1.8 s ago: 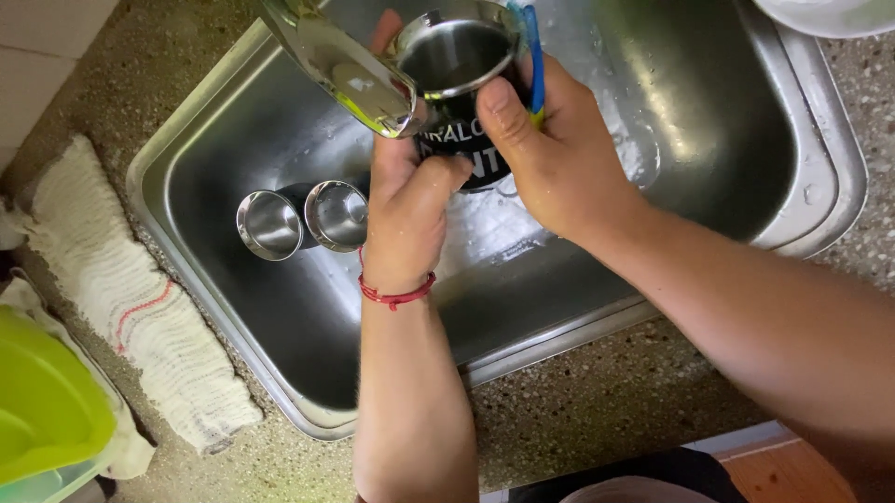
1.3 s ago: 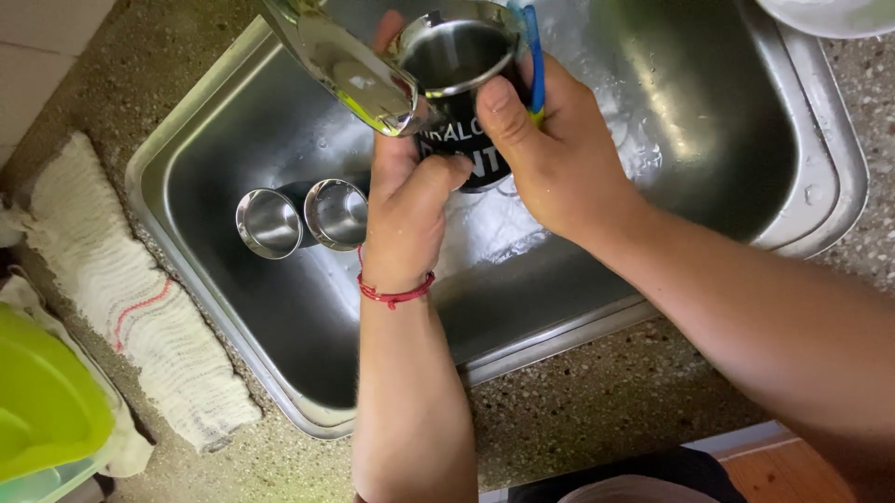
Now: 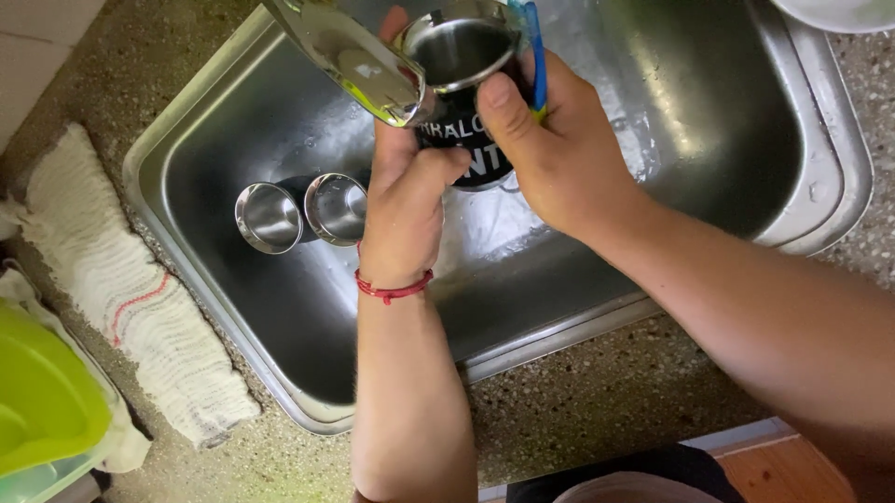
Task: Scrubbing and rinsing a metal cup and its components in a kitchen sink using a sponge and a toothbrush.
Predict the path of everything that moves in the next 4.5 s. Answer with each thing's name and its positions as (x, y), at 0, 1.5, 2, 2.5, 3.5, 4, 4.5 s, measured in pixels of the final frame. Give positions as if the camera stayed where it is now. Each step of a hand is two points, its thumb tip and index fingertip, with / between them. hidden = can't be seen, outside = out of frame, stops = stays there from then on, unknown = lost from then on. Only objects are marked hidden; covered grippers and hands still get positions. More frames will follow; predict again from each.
black metal cup with white lettering: (463, 98) (471, 126) (473, 123) (468, 148) (322, 202) (346, 194) (339, 195)
blue and yellow toothbrush: (538, 67) (531, 123) (540, 125) (526, 119) (459, 173) (431, 210) (433, 229)
left hand: (460, 160)/(403, 26) (412, 117)/(398, 55) (498, 184)/(417, 48) (481, 166)/(418, 86) (349, 256)/(322, 219) (385, 247)/(369, 217) (389, 248)/(365, 216)
right hand: (494, 90)/(465, 69) (526, 43)/(498, 99) (541, 50)/(493, 74) (525, 63)/(497, 126) (459, 197)/(451, 191) (425, 239)/(440, 245) (436, 220)/(445, 233)

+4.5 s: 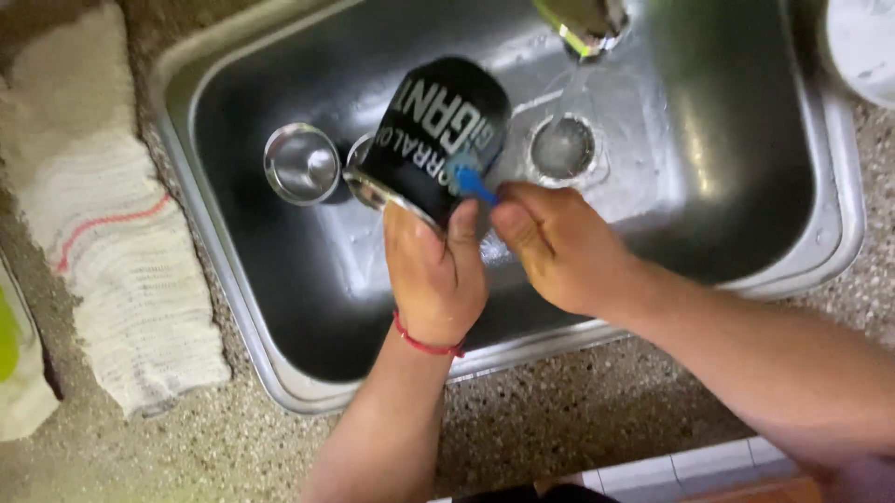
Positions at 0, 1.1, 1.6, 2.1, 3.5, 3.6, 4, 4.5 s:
black metal cup with white lettering: (432, 140) (457, 182) (424, 160) (408, 147) (467, 156) (469, 151) (469, 157) (472, 166)
blue and yellow toothbrush: (496, 203) (559, 189) (548, 163) (538, 140) (583, 124) (559, 142) (542, 151) (560, 140)
left hand: (467, 203)/(449, 168) (426, 232)/(429, 200) (402, 208)/(382, 260) (399, 185)/(383, 239) (512, 200)/(479, 192) stops
right hand: (511, 190)/(500, 212) (498, 242)/(503, 105) outside/(708, 45) (530, 145)/(520, 131) (637, 44)/(635, 78) (602, 72)/(581, 74) (588, 94)/(559, 69) (608, 82)/(599, 79)

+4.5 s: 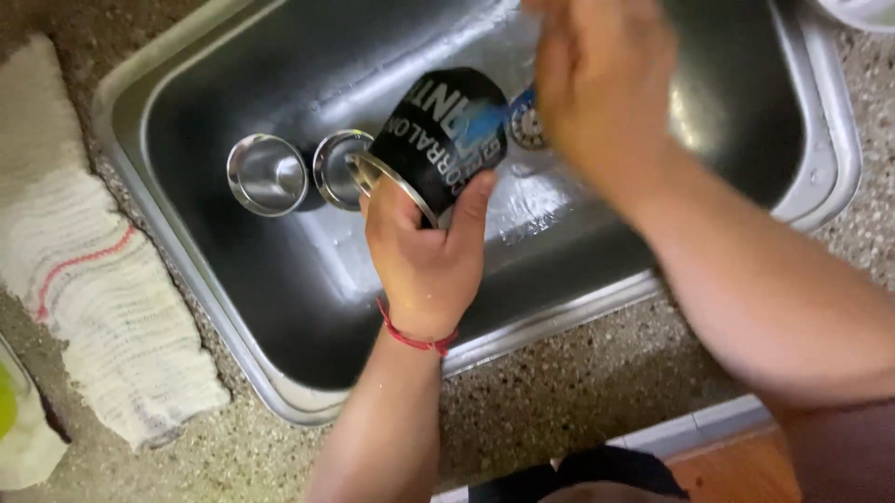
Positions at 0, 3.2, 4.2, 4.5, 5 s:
black metal cup with white lettering: (435, 142) (425, 185) (414, 186) stops
blue and yellow toothbrush: (527, 101) (533, 123) (518, 131) (512, 133) (511, 136)
left hand: (484, 177)/(447, 170) (400, 186)/(375, 256) (421, 182)/(395, 253) stops
right hand: (571, 29)/(560, 27) (566, 22)/(548, 53) unknown

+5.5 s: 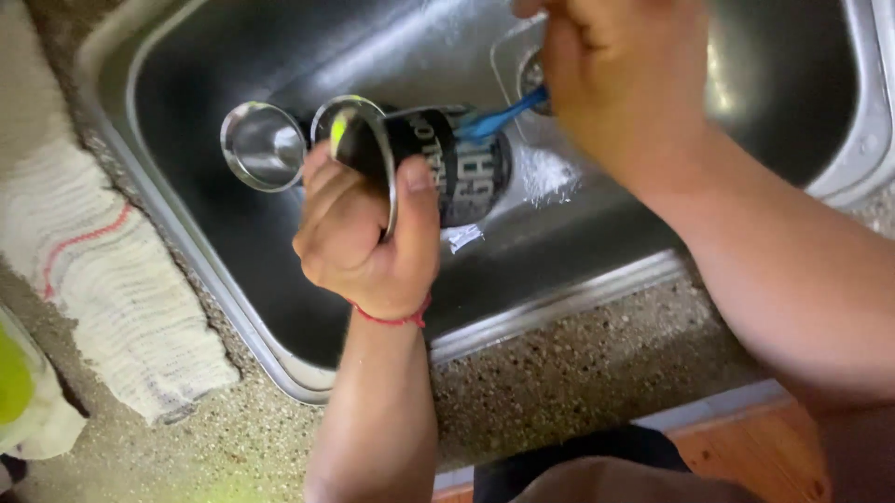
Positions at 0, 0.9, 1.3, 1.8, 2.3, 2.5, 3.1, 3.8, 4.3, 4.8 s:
black metal cup with white lettering: (427, 166) (434, 172) (447, 184) (451, 219) (449, 215) (444, 204) (455, 216) (458, 216) (432, 228) (406, 231)
blue and yellow toothbrush: (522, 118) (519, 138) (516, 138) (508, 177) (508, 163) (514, 150) (509, 192) (517, 159) (580, 190) (558, 271)
left hand: (411, 162)/(388, 238) (419, 175)/(391, 241) (400, 165)/(373, 227) (402, 162)/(368, 233) (412, 154)/(361, 229) (409, 148)/(355, 228) (412, 153)/(371, 235) (431, 158)/(374, 230) (392, 187)/(358, 243) (387, 195)/(346, 245)

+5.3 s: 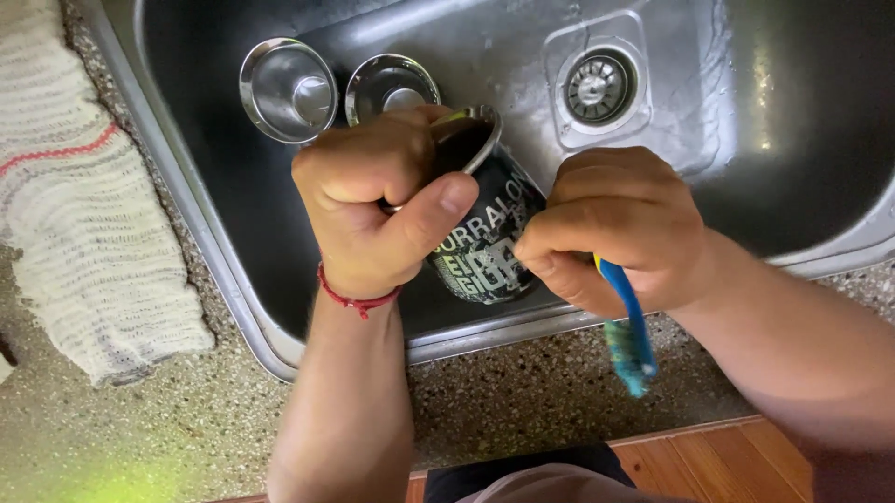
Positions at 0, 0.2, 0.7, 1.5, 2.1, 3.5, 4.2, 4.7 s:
black metal cup with white lettering: (473, 217) (482, 220) (464, 132) outside outside (670, 146) (620, 54) (604, 59)
blue and yellow toothbrush: (620, 285) (645, 296) (573, 152) outside (784, 20) (862, 115) (662, 180) (692, 106)
left hand: (468, 177)/(393, 221) (469, 189)/(400, 227) (429, 160)/(407, 192) (554, 143)/(553, 99) (588, 158)/(592, 119) (601, 199)/(596, 97) (601, 152)/outside (602, 167)/outside
right hand: (525, 241)/(524, 248) (557, 231)/(552, 266) (631, 117)/(507, 156) outside outside (757, 168)/(751, 22) (682, 169)/(670, 170) (705, 116)/(703, 130)

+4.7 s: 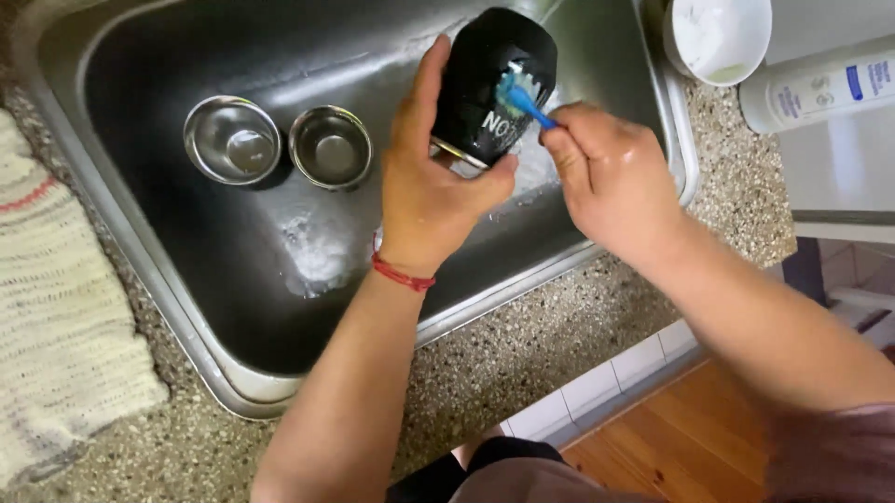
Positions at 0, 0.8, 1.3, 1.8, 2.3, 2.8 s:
black metal cup with white lettering: (494, 89) (518, 192) (509, 210) (543, 33) (554, 35) (550, 24)
blue and yellow toothbrush: (548, 123) (709, 196) (726, 196) stops
left hand: (506, 160)/(442, 44) (493, 153)/(508, 136) (463, 103)/(495, 106) (443, 94)/(475, 83) (463, 102)/(486, 91) (474, 116)/(479, 122)
right hand: (558, 123)/(559, 133) (684, 185)/(686, 145) (522, 274)/(510, 178) (530, 67)/(562, 4) (540, 75)/(571, 2) (529, 67)/outside

